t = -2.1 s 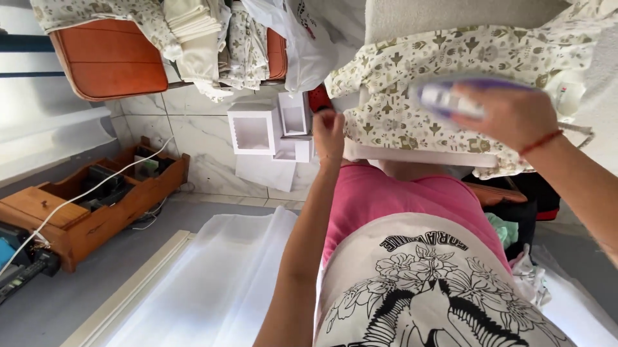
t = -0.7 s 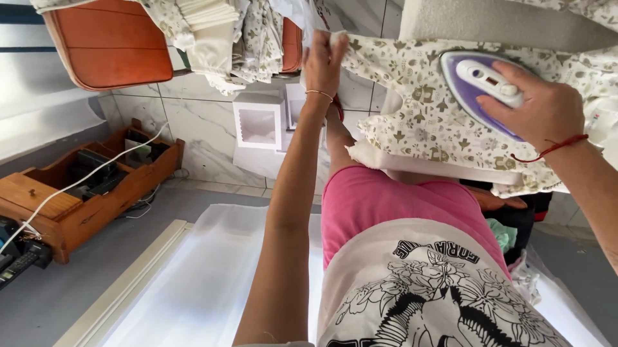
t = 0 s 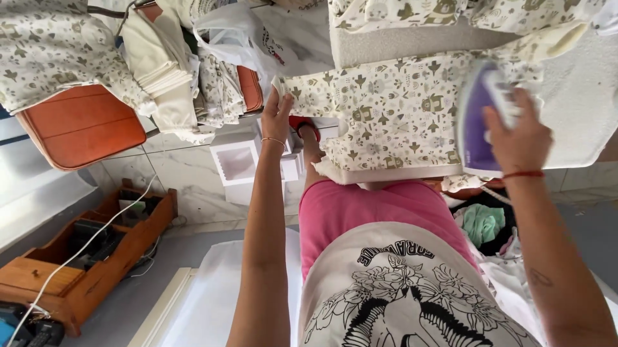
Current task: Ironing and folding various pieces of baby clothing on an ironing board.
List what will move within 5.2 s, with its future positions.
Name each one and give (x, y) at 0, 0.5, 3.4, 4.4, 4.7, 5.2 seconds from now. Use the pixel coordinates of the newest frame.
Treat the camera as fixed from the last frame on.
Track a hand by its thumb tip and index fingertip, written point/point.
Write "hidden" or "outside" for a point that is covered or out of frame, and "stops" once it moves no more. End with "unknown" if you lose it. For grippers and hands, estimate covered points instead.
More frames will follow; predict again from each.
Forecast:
purple and white iron: (486, 120) (440, 146) (608, 157) (400, 89) (458, 109) (488, 164)
cream baby romper with olive print: (415, 114) (424, 107) (447, 140) (415, 152) (418, 142) (418, 134)
left hand: (288, 95)/(276, 83) (296, 102)/(280, 91) (372, 63)/(362, 77) (351, 58)/(353, 63) (351, 59)/(355, 61) (309, 117)/(306, 110)
right hand: (486, 107)/(503, 90) (431, 167)/(422, 141) (610, 161)/outside (396, 91)/(398, 62) (455, 111)/(462, 82) (490, 170)/(499, 145)

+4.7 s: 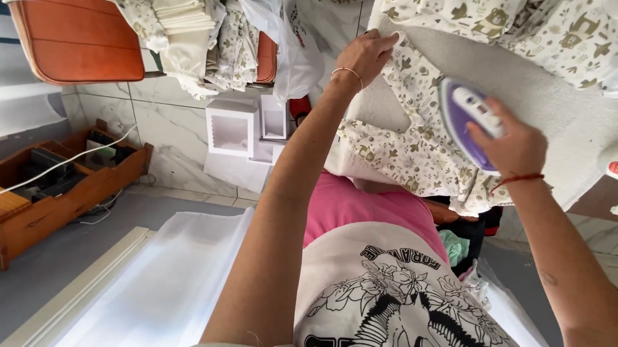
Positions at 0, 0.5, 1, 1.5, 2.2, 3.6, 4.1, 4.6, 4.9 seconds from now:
purple and white iron: (473, 123) (487, 181) (444, 181) (444, 183) (420, 173) (577, 176) (588, 185) stops
cream baby romper with olive print: (430, 145) (432, 136) (436, 132) (432, 136) (432, 131) (452, 148) (463, 198) (527, 159) (455, 142)
left hand: (388, 47)/(391, 51) (332, 92)/(330, 85) (340, 125)/(328, 124) (325, 113)/(320, 120) (334, 125)/(334, 110) (433, 91)/(445, 63) (393, 151)/(392, 137) (335, 150)/(324, 151) (327, 148)/(318, 152)
right hand: (473, 123)/(487, 96) (491, 185)/(506, 163) (441, 194)/(454, 172) (440, 195)/(451, 171) (413, 184)/(426, 162) (590, 169)/outside (514, 240)/(518, 214) (570, 250)/(589, 226) (475, 232)/(478, 212)

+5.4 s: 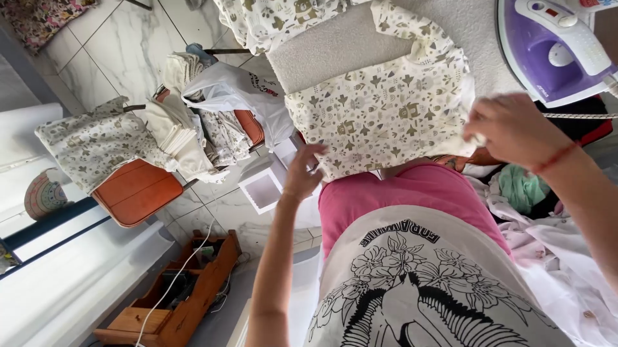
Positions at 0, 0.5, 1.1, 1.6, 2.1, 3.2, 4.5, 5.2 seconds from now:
cream baby romper with olive print: (386, 114) (374, 106) (377, 103) (398, 109) (396, 104) (369, 108) (373, 110) (385, 110)
left hand: (316, 171)/(326, 150) (438, 102)/(415, 94) (452, 81)/(443, 75) (420, 64)/(399, 57) (409, 66)/(407, 48) (301, 163)/(318, 166) (319, 136)/(292, 118) (273, 193)/(256, 182)
right hand: (489, 129)/(465, 140) (454, 127)/(463, 116) (461, 130)/(467, 130) (425, 24)/(429, 4) (479, 86)/(465, 101) (273, 121)/(270, 102) (327, 133)/(328, 101) (447, 82)/(459, 66)

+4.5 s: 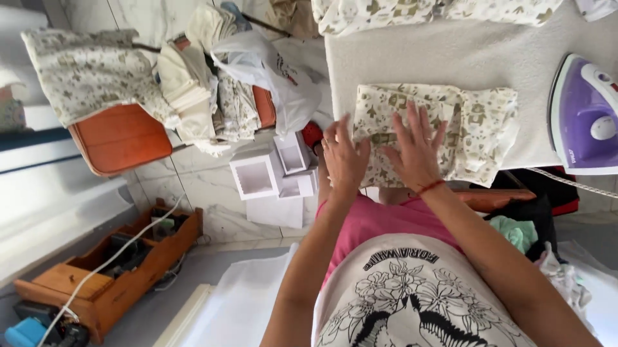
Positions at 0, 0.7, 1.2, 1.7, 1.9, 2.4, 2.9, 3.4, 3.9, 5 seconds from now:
left hand: (365, 142)/(347, 116) (290, 185)/(274, 169) (362, 117)/(363, 93) (350, 158)/(356, 161) (337, 158)/(330, 159) (321, 144)/(317, 147) (437, 158)/(423, 146) (420, 150)/(412, 151) (351, 113)/(352, 103) (503, 198)/(493, 147)
right hand: (380, 142)/(394, 110) (505, 128)/(519, 117) (485, 142)/(506, 131) (505, 218)/(495, 210) (517, 221)/(499, 216) (514, 143)/(528, 155) (460, 169)/(452, 157) (485, 171)/(475, 161) (484, 117)/(485, 120) (493, 143)/(493, 138)

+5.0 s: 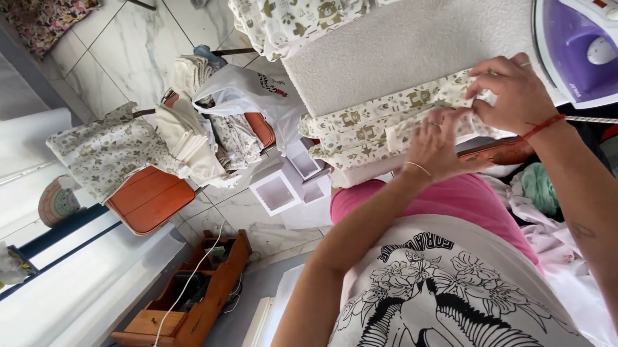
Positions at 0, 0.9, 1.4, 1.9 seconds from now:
left hand: (492, 164)/(470, 111) (396, 104)/(394, 92) (438, 103)/(443, 103) (421, 132)/(432, 125)
right hand: (474, 104)/(471, 98) (479, 77)/(464, 77) (455, 76)/(462, 79) (441, 73)/(450, 74)

